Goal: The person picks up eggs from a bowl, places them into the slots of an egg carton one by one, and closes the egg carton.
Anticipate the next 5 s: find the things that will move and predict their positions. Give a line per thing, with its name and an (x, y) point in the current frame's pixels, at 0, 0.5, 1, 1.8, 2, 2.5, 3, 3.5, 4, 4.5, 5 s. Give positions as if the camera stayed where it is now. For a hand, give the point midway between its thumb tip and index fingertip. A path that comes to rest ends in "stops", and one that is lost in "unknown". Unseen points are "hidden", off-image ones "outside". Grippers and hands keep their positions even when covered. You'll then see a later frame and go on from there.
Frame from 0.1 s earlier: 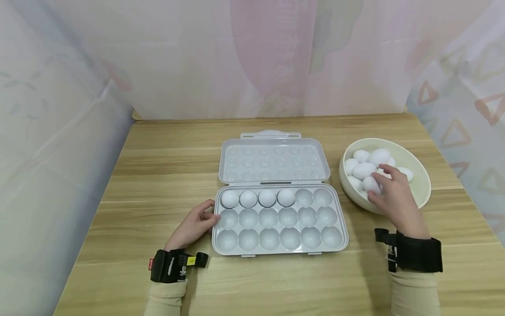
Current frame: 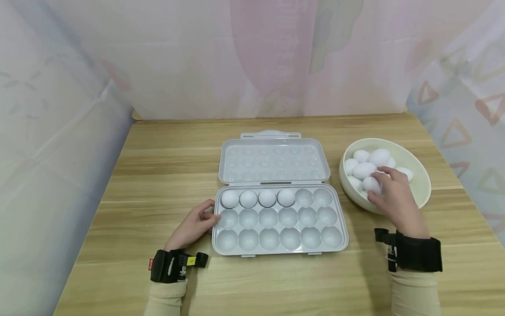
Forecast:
white egg: (372, 184) (376, 184) (376, 184) (364, 178) (355, 178) (333, 183) (311, 189) (307, 189) (303, 190) (306, 194) (305, 195)
right hand: (364, 184) (366, 184) (368, 184) (356, 179) (348, 180) (327, 184) (306, 190) (302, 189) (298, 190) (301, 194) (302, 196)

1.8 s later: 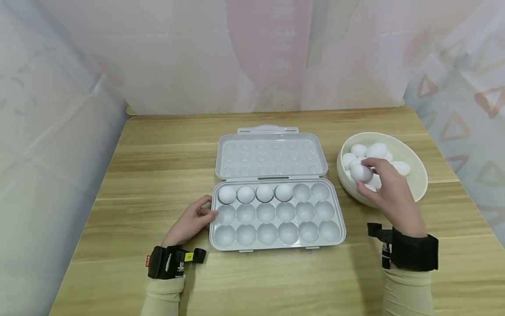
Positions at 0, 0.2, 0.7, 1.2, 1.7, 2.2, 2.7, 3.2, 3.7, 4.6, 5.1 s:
white egg: (361, 173) (353, 173) (331, 178) (309, 184) (305, 184) (301, 185) (303, 189) stops
right hand: (354, 174) (346, 175) (325, 179) (304, 185) (300, 184) (296, 185) (298, 190) (299, 192) (300, 191) (315, 174) (333, 165)

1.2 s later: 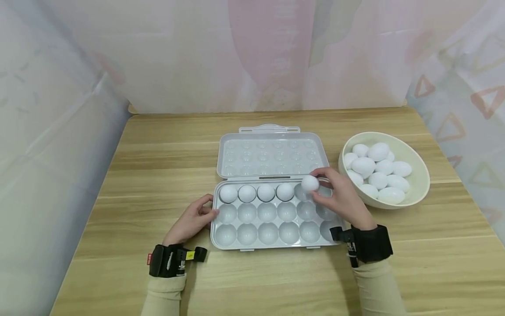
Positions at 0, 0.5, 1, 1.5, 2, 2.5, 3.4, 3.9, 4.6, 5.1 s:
right hand: (305, 185) (301, 184) (297, 185) (300, 189) (301, 191) (301, 191) (317, 174) (334, 164) (347, 162) (350, 164)

